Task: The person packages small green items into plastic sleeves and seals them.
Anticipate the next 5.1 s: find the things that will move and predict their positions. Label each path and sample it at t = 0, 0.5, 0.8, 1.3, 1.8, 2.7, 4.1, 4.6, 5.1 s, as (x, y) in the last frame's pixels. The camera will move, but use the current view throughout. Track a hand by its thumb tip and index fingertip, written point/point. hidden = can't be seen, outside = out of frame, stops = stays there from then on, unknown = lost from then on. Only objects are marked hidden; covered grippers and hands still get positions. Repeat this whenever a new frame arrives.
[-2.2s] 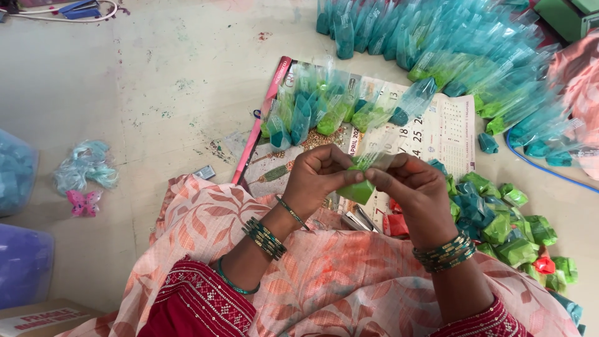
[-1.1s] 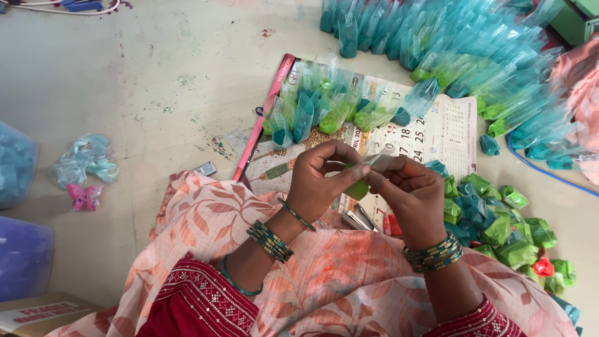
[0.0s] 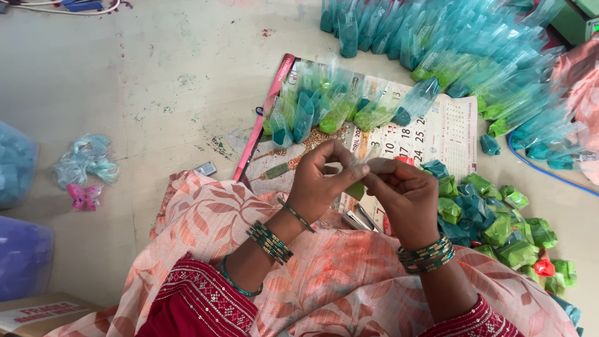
green packet in clear plastic sleeve: (355, 183) (349, 187) (356, 190) (364, 192) (345, 186) (344, 190) (334, 177) (327, 166) (341, 178)
left hand: (362, 170)/(346, 165) (357, 161)/(350, 148) (355, 172)/(356, 167) (357, 174)/(358, 172) (348, 163)/(349, 158) (354, 162)/(351, 170) (327, 144)/(330, 151) (310, 137)/(315, 144) (333, 145)/(335, 153)
right hand: (368, 176)/(366, 168) (360, 179)/(359, 172) (376, 168)/(373, 162) (383, 169)/(381, 163) (406, 157)/(402, 149) (367, 179)/(381, 155) (372, 170)/(369, 170) (330, 198)/(342, 185) (347, 184)/(353, 174)

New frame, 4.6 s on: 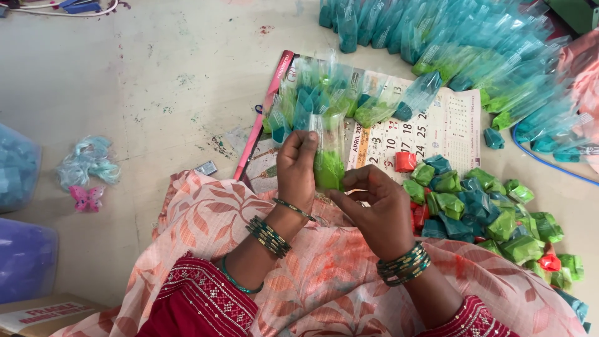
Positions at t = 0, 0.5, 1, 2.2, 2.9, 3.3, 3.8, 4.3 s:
green packet in clear plastic sleeve: (328, 165) (343, 177) (347, 181) (356, 187) (357, 199) (353, 192) (356, 199) (360, 194)
left hand: (311, 136)/(317, 143) (334, 144)/(336, 152) (343, 148)/(341, 158) (352, 153)/(352, 155) (351, 162)/(360, 162) (352, 163)/(360, 161) (351, 162)/(358, 157) (358, 168)/(359, 151)
right hand: (332, 198)/(344, 184) (349, 183)/(355, 174) (357, 175)/(365, 167) (374, 167)/(377, 159) (390, 165)/(383, 162) (379, 170)/(374, 159) (383, 171)/(374, 162) (384, 170)/(371, 164)

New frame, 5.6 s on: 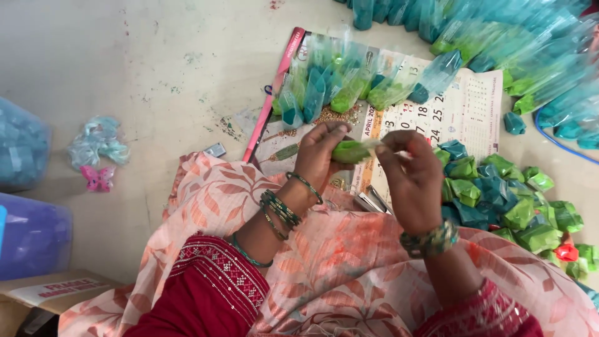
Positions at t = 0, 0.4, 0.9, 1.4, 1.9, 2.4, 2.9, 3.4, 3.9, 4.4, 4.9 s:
green packet in clear plastic sleeve: (352, 152) (354, 151) (359, 161) (362, 173) (366, 169) (372, 163) (365, 166) (377, 151) (360, 176) (350, 182) (349, 171)
left hand: (342, 128)/(351, 128) (342, 127)/(351, 125) (351, 131)/(363, 141) (368, 139)/(374, 129) (362, 138)/(365, 130) (367, 145)/(367, 120) (366, 144)/(363, 122) (342, 131)/(337, 112) (340, 130)/(337, 113) stops
right hand: (377, 149)/(379, 146) (380, 147)/(386, 145) (385, 146)/(389, 143) (384, 147)/(382, 137) (388, 156)/(375, 153) (394, 153)/(380, 142) (381, 152)/(379, 148) (393, 141)/(397, 138) (366, 171)/(369, 170) (366, 171)/(366, 170) (363, 165)/(361, 163)

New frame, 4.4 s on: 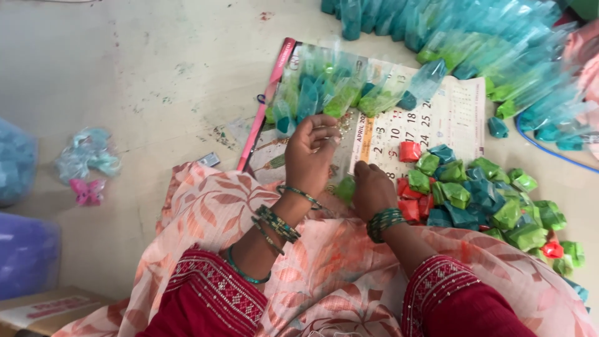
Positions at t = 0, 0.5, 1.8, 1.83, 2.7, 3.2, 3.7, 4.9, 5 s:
green packet in clear plastic sleeve: (345, 188) (344, 178) (346, 173) (348, 175) (344, 173) (380, 185) (376, 183) (369, 166) (371, 169)
left hand: (337, 140)/(334, 123) (338, 142)/(335, 124) (338, 138)/(336, 122) (338, 138)/(336, 123) (333, 140)/(340, 129) (371, 155)/(379, 160) (368, 159)/(375, 164) (368, 153)/(370, 151) (369, 153)/(371, 152)
right hand: (361, 177)/(361, 176) (357, 171)/(355, 169) (359, 162)/(360, 165) (359, 163)/(359, 166) (357, 161)/(360, 163) (393, 163)/(389, 162) (393, 158)/(391, 152) (382, 164)/(381, 149) (383, 162)/(382, 150)

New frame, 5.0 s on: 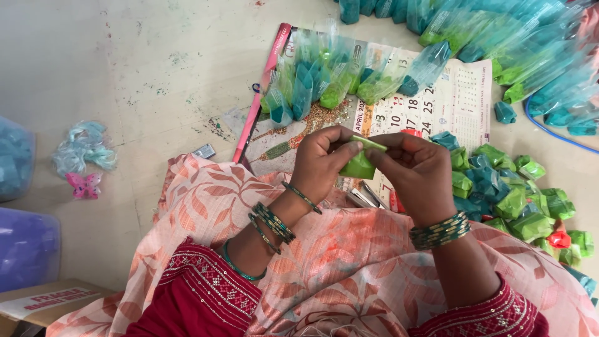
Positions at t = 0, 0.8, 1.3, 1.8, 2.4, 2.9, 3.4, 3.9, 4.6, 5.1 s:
left hand: (358, 146)/(361, 144) (359, 142)/(366, 146) (350, 141)/(359, 148) (347, 144)/(356, 152) (348, 144)/(351, 150) (357, 152)/(355, 152) (363, 160)/(359, 158) (357, 147)/(356, 147) (361, 149)/(359, 140) (365, 159)/(364, 147)
right hand: (373, 155)/(372, 142) (386, 147)/(387, 138) (375, 152)/(374, 142) (378, 158)/(369, 149) (382, 161)/(363, 150) (380, 158)/(373, 149) (375, 169)/(372, 166) (388, 163)/(381, 150) (383, 159)/(373, 147) (377, 159)/(372, 150)

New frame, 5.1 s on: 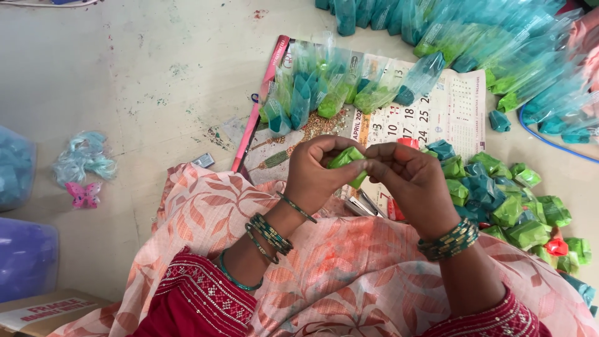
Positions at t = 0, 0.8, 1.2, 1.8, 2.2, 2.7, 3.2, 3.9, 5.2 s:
green packet in clear plastic sleeve: (349, 164) (352, 164) (351, 165) (346, 166) (345, 173) (342, 174) (341, 174) (347, 178) (330, 149)
left hand: (362, 165)/(361, 153) (356, 154)/(360, 148) (356, 155)/(361, 149) (355, 155)/(359, 149) (361, 164)/(365, 157) (358, 165)/(364, 157) (360, 165)/(365, 154) (357, 158)/(366, 142) (336, 140)/(342, 142)
right hand: (374, 165)/(369, 155) (387, 166)/(371, 152) (377, 170)/(368, 154) (380, 164)/(368, 154) (369, 176)/(361, 168) (367, 176)/(357, 169) (361, 176)/(354, 167) (367, 172)/(359, 166) (350, 204)/(360, 193)

